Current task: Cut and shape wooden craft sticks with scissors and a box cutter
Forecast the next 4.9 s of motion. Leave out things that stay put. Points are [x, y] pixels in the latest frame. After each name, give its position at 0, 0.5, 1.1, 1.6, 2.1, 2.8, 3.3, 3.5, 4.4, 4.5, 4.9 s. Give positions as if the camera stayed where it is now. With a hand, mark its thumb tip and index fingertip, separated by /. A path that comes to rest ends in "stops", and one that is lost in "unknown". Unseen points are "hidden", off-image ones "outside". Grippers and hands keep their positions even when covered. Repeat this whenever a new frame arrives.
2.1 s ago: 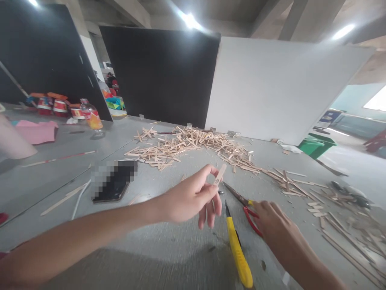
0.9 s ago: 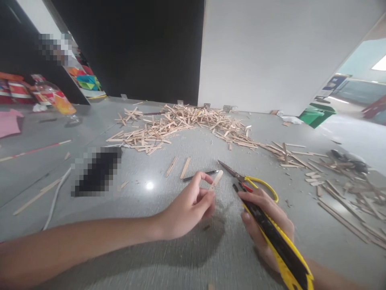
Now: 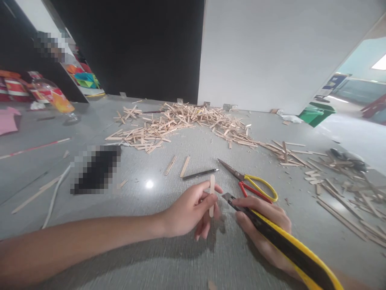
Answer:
yellow box cutter: [280, 243] [271, 241] [273, 240] [276, 241] [277, 240] [270, 240] [268, 241] [268, 244] [273, 244] [273, 244] [265, 264]
left hand: [222, 193]/[222, 194] [227, 208]/[227, 214] [224, 195]/[216, 199] [216, 184]/[215, 192] [224, 197]/[221, 200] [224, 208]/[218, 203] [220, 206]/[219, 209] [219, 207]/[219, 208] [219, 215]/[217, 213] [219, 213]/[219, 212] [222, 206]/[220, 205]
right hand: [237, 212]/[233, 209] [236, 211]/[229, 207] [235, 212]/[228, 209] [234, 212]/[229, 205] [235, 210]/[230, 204] [232, 214]/[228, 206] [231, 213]/[226, 209] [231, 212]/[225, 209] [228, 208]/[224, 211] [228, 207]/[224, 211] [224, 220]/[220, 217]

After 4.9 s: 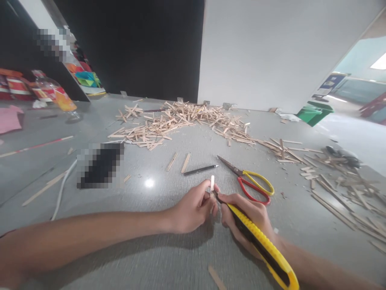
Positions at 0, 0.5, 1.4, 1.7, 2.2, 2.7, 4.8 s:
wooden craft stick: [212, 188] [212, 187] [212, 189] [213, 191] [213, 176] [213, 163] [210, 142]
yellow box cutter: [258, 240] [254, 246] [257, 195] [253, 193] [281, 190] [262, 180] [254, 198]
left hand: [221, 198]/[220, 197] [223, 196]/[220, 194] [220, 192]/[222, 187] [222, 193]/[224, 190] [217, 183]/[221, 188] [221, 176]/[214, 169] [210, 152]/[210, 168]
right hand: [223, 210]/[219, 207] [222, 214]/[216, 216] [233, 188]/[226, 187] [235, 189]/[226, 191] [245, 173]/[239, 167] [273, 170]/[256, 162] unknown

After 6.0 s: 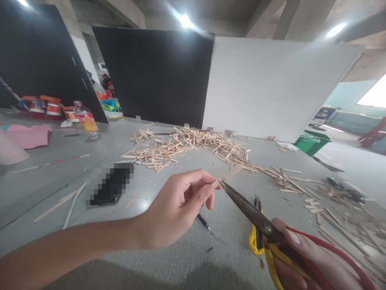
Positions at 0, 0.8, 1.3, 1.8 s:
wooden craft stick: [223, 180] [219, 181] [214, 185] [214, 184]
scissors with red and yellow handles: [276, 238] [273, 234] [259, 236] [253, 229]
left hand: [219, 186]/[215, 202] [217, 184]/[217, 197] [212, 185]/[207, 199] [207, 186]/[208, 196]
right hand: [274, 225]/[287, 283] [259, 222]/[288, 271] [241, 232]/[264, 258] [252, 232]/[260, 241]

